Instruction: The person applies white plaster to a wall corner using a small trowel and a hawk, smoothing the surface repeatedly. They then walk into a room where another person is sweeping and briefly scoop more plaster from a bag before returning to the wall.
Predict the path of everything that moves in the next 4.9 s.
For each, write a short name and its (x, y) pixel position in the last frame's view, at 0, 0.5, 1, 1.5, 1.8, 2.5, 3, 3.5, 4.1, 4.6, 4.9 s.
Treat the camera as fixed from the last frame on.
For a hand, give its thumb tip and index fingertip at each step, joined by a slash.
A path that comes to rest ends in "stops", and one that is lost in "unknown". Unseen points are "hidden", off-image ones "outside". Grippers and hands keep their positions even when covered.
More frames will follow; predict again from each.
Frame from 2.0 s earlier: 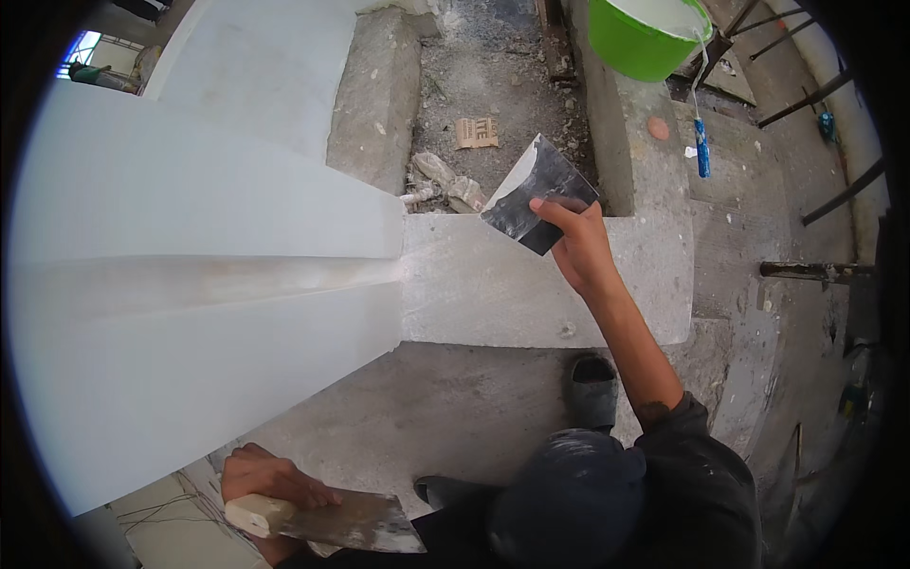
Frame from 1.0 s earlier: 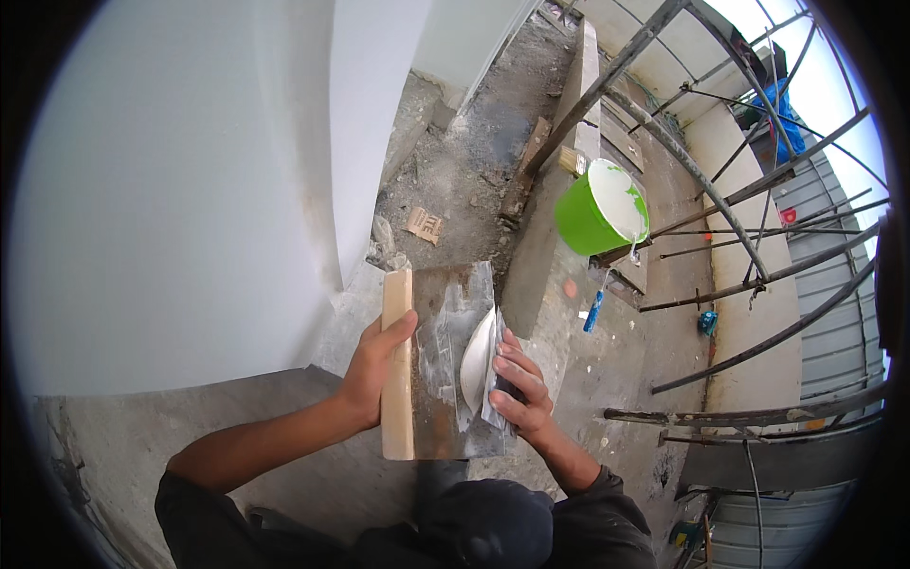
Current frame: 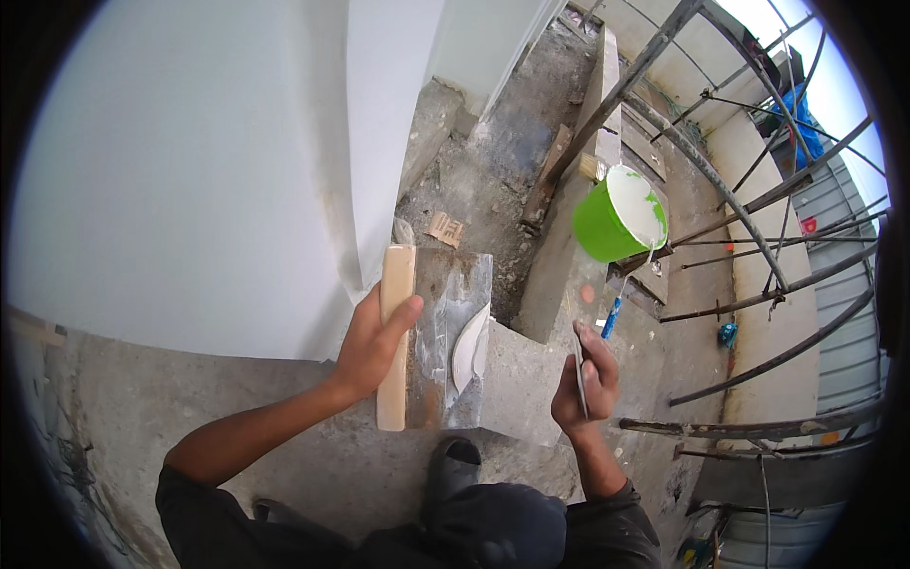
wide wooden-handled plaster blade: (435, 339) (425, 346) (414, 367) (325, 448) (314, 449) (331, 444) (327, 448) (327, 450) (332, 448) (337, 449) (348, 438)
small square metal scraper: (580, 373) (487, 385) (492, 384) (436, 329) (384, 298) (360, 300) (347, 294) (338, 300) (346, 307) (362, 310) (425, 327)
left hand: (417, 300)/(422, 290) (419, 312)/(417, 298) (409, 337)/(407, 322) (318, 417)/(324, 420) (311, 420)/(316, 422) (333, 423)/(330, 425) (332, 431)/(332, 433) (338, 434)/(329, 439) (345, 434)/(335, 438) (348, 435)/(334, 438) (347, 415)/(342, 418)
right hand: (559, 364)/(572, 351) (491, 415)/(458, 406) (503, 407)/(473, 393) (430, 343)/(436, 326) (389, 316)/(387, 297) (361, 313)/(368, 290) (349, 316)/(358, 287) (347, 338)/(346, 287) (365, 338)/(347, 298) (382, 328)/(357, 302) (427, 340)/(416, 315)

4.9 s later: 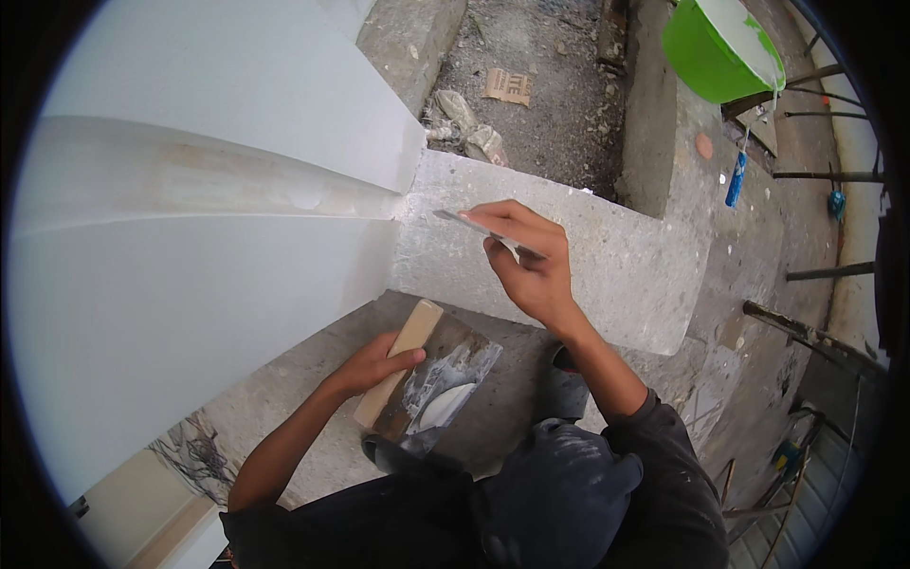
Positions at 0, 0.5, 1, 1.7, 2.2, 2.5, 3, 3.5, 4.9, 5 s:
wide wooden-handled plaster blade: (429, 376) (448, 355) (437, 353) (482, 337) (469, 330) (460, 357) (422, 408) (420, 416) (431, 405) (434, 406)
small square metal scraper: (486, 233) (495, 373) (506, 338) (537, 336) (554, 364) (549, 243) (417, 233) (396, 220) stops
left hand: (421, 353)/(423, 349) (420, 316)/(459, 324) (405, 318)/(432, 311) (443, 306)/(474, 312) (428, 302)/(464, 306) (432, 312)/(475, 317) (410, 362)/(444, 376) (412, 378)/(451, 377) (418, 371)/(455, 360) (420, 371)/(454, 360)
right hand: (495, 248)/(467, 221) (489, 392)/(478, 383) (510, 351)/(489, 346) (516, 325)/(512, 287) (512, 338)/(510, 304) (540, 266)/(534, 264) (418, 231)/(404, 208) (408, 233)/(398, 204) (405, 242)/(380, 213) (406, 238)/(380, 212)

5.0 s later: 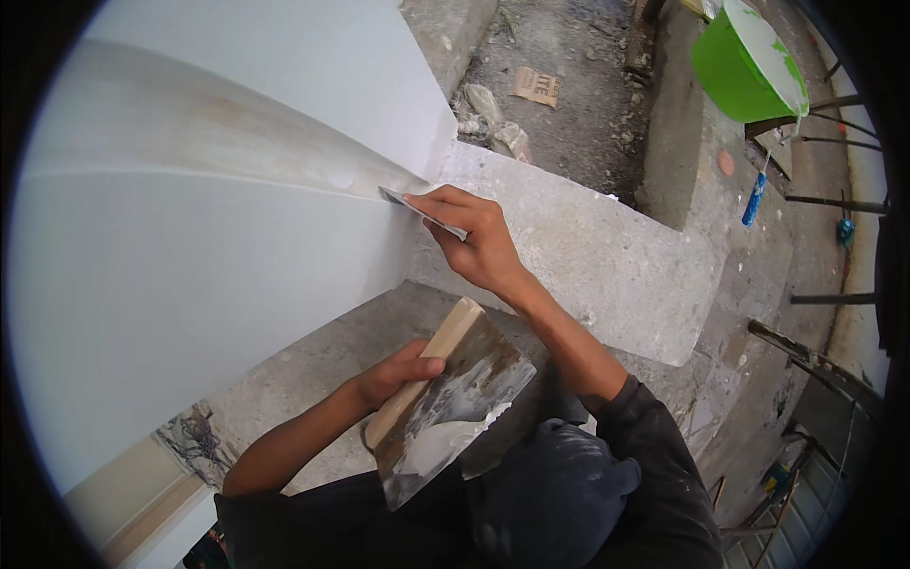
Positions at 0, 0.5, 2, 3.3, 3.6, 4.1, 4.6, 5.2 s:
wide wooden-handled plaster blade: (448, 401) (451, 402) (456, 405) (469, 342) (467, 372) (442, 399) (458, 400) (455, 392)
small square metal scraper: (424, 213) (422, 207) (427, 193) (539, 335) (541, 302) (420, 203) (419, 220) (425, 197)
left hand: (439, 365)/(470, 356) (442, 366)/(475, 360) (453, 370)/(478, 356) (444, 302)/(481, 299) (443, 321)/(478, 320) (429, 365)/(461, 350) (441, 363)/(476, 349) (439, 357)/(475, 338)
right hand: (432, 228)/(408, 199) (442, 223)/(408, 200) (458, 200)/(424, 198) (532, 360)/(518, 354) (536, 312)/(518, 294) (433, 218)/(419, 186) (426, 233)/(408, 200) (434, 209)/(416, 199)

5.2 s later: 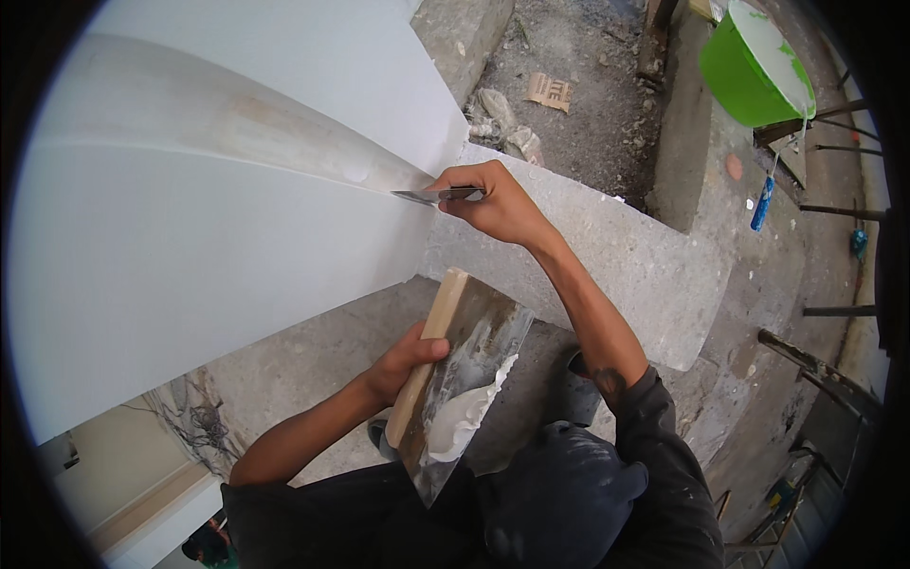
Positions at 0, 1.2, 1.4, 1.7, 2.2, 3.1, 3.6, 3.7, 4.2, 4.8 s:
wide wooden-handled plaster blade: (456, 381) (477, 362) (469, 361) (466, 369) (475, 375) (488, 368) (476, 335) (479, 330) (486, 373) (479, 371)
small square metal scraper: (437, 195) (537, 239) (469, 199) (447, 216) (422, 210) (442, 200) (569, 267) (564, 355) (490, 271) (428, 205)
left hand: (442, 344)/(480, 331) (445, 313)/(480, 310) (451, 312)/(484, 331) (447, 320)/(480, 337) (456, 325)/(490, 336) (469, 326)/(498, 324) (451, 289)/(493, 297) (450, 286)/(496, 292) (454, 320)/(492, 318) (456, 317)/(497, 331)
right hand: (445, 206)/(428, 197) (527, 295)/(511, 271) (483, 231)/(468, 190) (450, 227)/(438, 190) (434, 222)/(422, 186) (455, 212)/(428, 198) (557, 274)/(560, 245) (541, 348)/(550, 341) (525, 306)/(509, 281) (443, 217)/(426, 186)

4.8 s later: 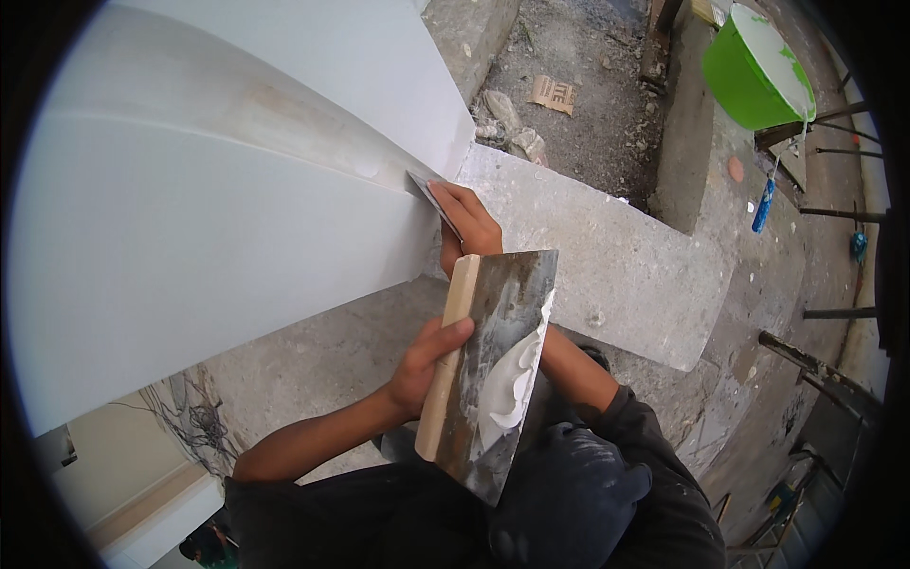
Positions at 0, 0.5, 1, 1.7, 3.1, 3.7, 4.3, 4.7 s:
wide wooden-handled plaster blade: (486, 370) (496, 370) (518, 368) (494, 315) (500, 368) (508, 368) (489, 322) (492, 345)
small square metal scraper: (435, 205) (426, 218) (446, 206) (551, 363) (428, 207) (431, 220) (570, 276) (558, 264)
left hand: (464, 315)/(504, 330) (476, 316)/(515, 328) (499, 318)/(531, 325) (456, 272)/(507, 277) (470, 314)/(510, 333) (481, 313)/(520, 328) (451, 286)/(491, 289) (457, 295)/(495, 302)
right hand: (450, 217)/(433, 185) (439, 228)/(425, 191) (455, 216)/(433, 198) (542, 346)/(559, 334) (445, 222)/(428, 185) (437, 227)/(422, 196) (563, 282)/(573, 252) (517, 306)/(506, 272)

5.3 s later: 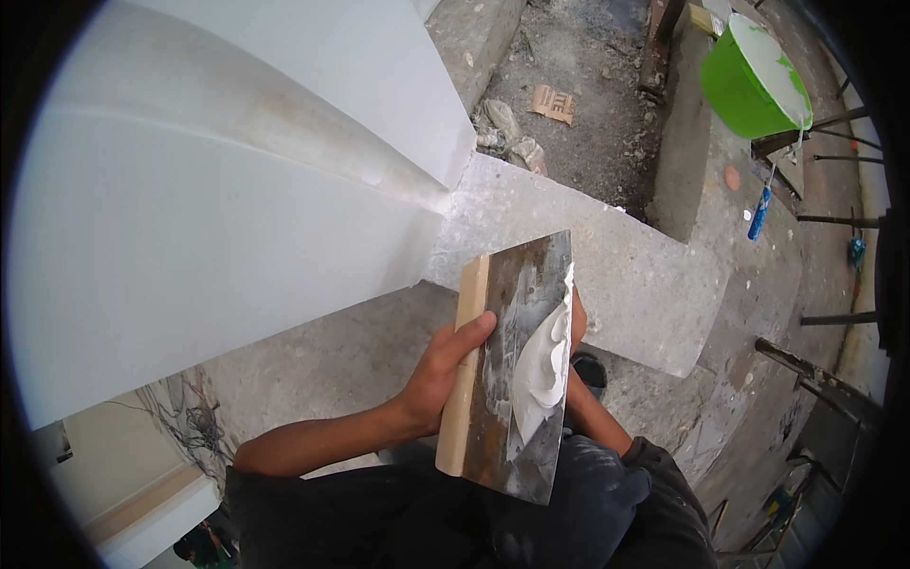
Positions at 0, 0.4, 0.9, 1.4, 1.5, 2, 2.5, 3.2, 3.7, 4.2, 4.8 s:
wide wooden-handled plaster blade: (508, 367) (508, 371) (508, 373) (513, 377) (514, 378) (514, 377) (514, 376) (516, 383) (499, 369) (484, 375) (495, 311)
small square metal scraper: (540, 257) (531, 249) (522, 250) (520, 252) (520, 251) (524, 251) (523, 250) (526, 253) (589, 262) (636, 269) (613, 334)
right hand: (540, 295)/(542, 271) (544, 292)/(547, 260) (527, 294)/(532, 266) (525, 297)/(530, 268) (527, 296)/(530, 269) (531, 294)/(535, 266) (531, 294)/(534, 263) (549, 286)/(535, 262) (582, 276)/(582, 269) (670, 263)/(652, 250) (601, 344)/(612, 317)

